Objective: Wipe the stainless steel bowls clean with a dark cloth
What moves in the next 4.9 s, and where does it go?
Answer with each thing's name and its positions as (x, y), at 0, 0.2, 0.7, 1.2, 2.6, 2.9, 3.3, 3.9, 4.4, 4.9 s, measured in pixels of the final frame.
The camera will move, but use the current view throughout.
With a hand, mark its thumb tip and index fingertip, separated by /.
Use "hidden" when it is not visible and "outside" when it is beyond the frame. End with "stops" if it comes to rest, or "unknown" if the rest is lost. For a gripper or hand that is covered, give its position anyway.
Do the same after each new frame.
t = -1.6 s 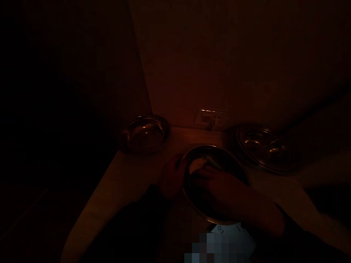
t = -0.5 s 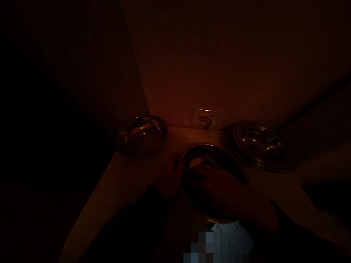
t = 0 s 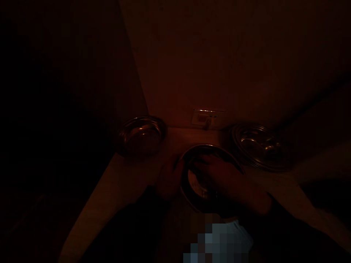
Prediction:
stainless steel bowl: (212, 181) (212, 181) (210, 179) (212, 182) (211, 177) (210, 176) (212, 176) (209, 174) (207, 174) (210, 175)
dark cloth: (201, 172) (202, 172) (209, 171) (199, 183) (202, 171) (195, 182) (201, 169) (192, 185) (194, 190) (191, 173)
right hand: (202, 174)/(192, 167) (206, 168)/(197, 162) (221, 163)/(214, 154) (213, 185)/(196, 178) (208, 170)/(197, 160) (190, 190)/(180, 181) (199, 168)/(193, 164) (189, 188)/(177, 185) (194, 194)/(181, 191) (189, 182)/(181, 161)

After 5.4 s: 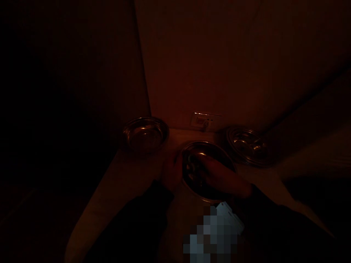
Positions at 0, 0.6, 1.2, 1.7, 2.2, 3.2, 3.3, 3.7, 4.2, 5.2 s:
stainless steel bowl: (208, 171) (209, 171) (208, 172) (207, 170) (207, 170) (206, 168) (208, 169) (203, 165) (203, 167) (204, 169)
dark cloth: (196, 165) (195, 166) (191, 176) (201, 187) (197, 160) (191, 183) (198, 181) (189, 177) (196, 184) (192, 183)
left hand: (181, 153)/(186, 151) (180, 153)/(186, 152) (181, 153)/(187, 154) (179, 153)/(184, 154) (180, 153)/(185, 153) (178, 151)/(183, 150) (179, 151)/(184, 150) (176, 149)/(180, 148) (175, 148)/(181, 146) (176, 149)/(185, 148)
right hand: (199, 170)/(189, 156) (192, 163)/(187, 157) (190, 173)/(184, 173) (196, 188)/(189, 189) (196, 158)/(194, 155) (190, 183)/(182, 183) (201, 192)/(192, 193) (189, 179)/(182, 176) (196, 186)/(191, 189) (192, 184)/(186, 187)

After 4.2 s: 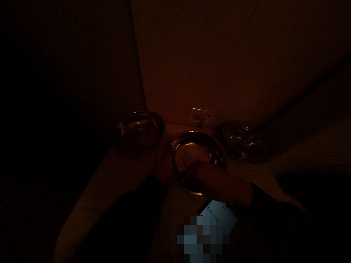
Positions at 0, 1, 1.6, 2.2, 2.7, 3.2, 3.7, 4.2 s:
dark cloth: (191, 179) (187, 178) (183, 180) (184, 180) (189, 174) (193, 177) (189, 174) (192, 178)
right hand: (191, 181)/(186, 184) (187, 179)/(181, 182) (180, 179)/(175, 180) (181, 178)/(175, 179) (190, 183)/(183, 183) (200, 184)/(196, 190) (191, 184)/(187, 188) (189, 178)/(183, 176)

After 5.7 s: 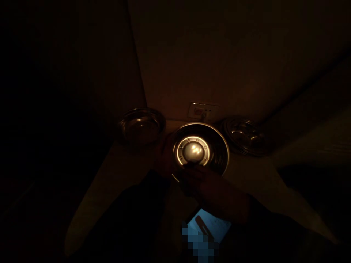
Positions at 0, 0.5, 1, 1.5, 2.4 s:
dark cloth: (189, 175) (190, 173) (196, 168) (187, 169) (196, 167)
right hand: (188, 185)/(177, 179) (188, 179)/(183, 177) (199, 177)/(190, 175) (184, 174)/(180, 173) (201, 176)/(192, 174)

